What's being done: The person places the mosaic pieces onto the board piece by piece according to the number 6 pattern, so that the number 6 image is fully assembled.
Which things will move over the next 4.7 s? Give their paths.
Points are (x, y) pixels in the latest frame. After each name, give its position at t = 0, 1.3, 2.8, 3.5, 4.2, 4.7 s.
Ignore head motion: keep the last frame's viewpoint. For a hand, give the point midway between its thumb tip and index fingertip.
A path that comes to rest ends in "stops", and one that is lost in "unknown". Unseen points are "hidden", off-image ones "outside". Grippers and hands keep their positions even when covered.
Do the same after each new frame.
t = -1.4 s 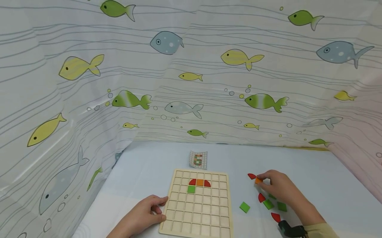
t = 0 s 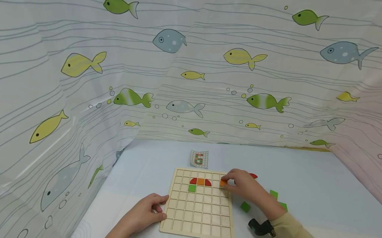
orange square tile: (223, 184) (192, 195) stops
right hand: (219, 185) (187, 198) (185, 202) (194, 200) (225, 201) (251, 204)

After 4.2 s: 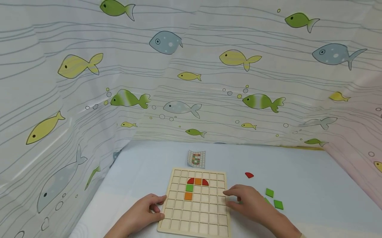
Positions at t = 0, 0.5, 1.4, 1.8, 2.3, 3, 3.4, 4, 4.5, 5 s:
green square tile: (278, 204) (278, 204) (278, 204) (278, 203) (279, 201) (259, 196) (244, 193) (227, 191) (215, 191) (206, 193)
right hand: (222, 200) (247, 202) (275, 206) (275, 208) (275, 206) (256, 201) (241, 198) (224, 195) (212, 195) (202, 197)

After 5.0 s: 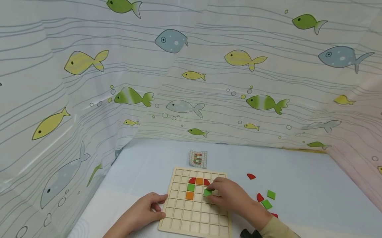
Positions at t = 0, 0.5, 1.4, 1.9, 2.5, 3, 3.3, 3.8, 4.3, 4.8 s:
green square tile: (208, 193) (201, 195) (198, 196) stops
right hand: (204, 197) (196, 199) (193, 201) (200, 200) (222, 203) (242, 202) (254, 203) (269, 211) (267, 220) (266, 221)

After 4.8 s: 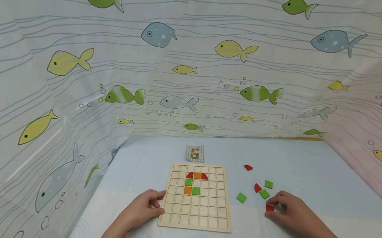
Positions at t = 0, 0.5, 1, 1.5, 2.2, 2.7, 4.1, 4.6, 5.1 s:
red quarter-circle tile: (270, 208) (270, 208) (271, 206) (271, 204) (265, 201) (253, 195) (216, 189) (206, 191) (204, 192)
right hand: (263, 212) (264, 209) (265, 210) (264, 208) (259, 205) (248, 199) (210, 193) (200, 194) (196, 196)

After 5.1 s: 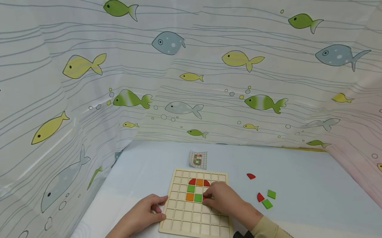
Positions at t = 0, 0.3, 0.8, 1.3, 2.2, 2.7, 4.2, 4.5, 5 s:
green square tile: (267, 204) (267, 204) (267, 204) (267, 204) (267, 204) (267, 204) (264, 203) (257, 204) (243, 205)
right hand: (199, 202) (199, 201) (205, 201) (222, 203) (247, 206) (260, 205) (259, 206) (252, 208) (237, 209)

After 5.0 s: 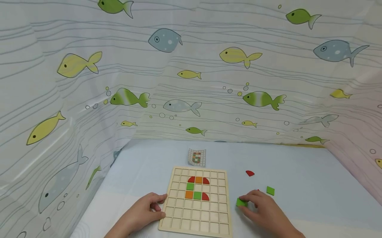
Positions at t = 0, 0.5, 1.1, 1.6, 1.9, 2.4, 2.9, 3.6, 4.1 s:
green square tile: (241, 202) (225, 204) (214, 205) (207, 205) stops
right hand: (236, 206) (220, 208) (209, 209) (202, 209) (201, 209) (199, 209) (199, 209) (203, 209) (222, 203)

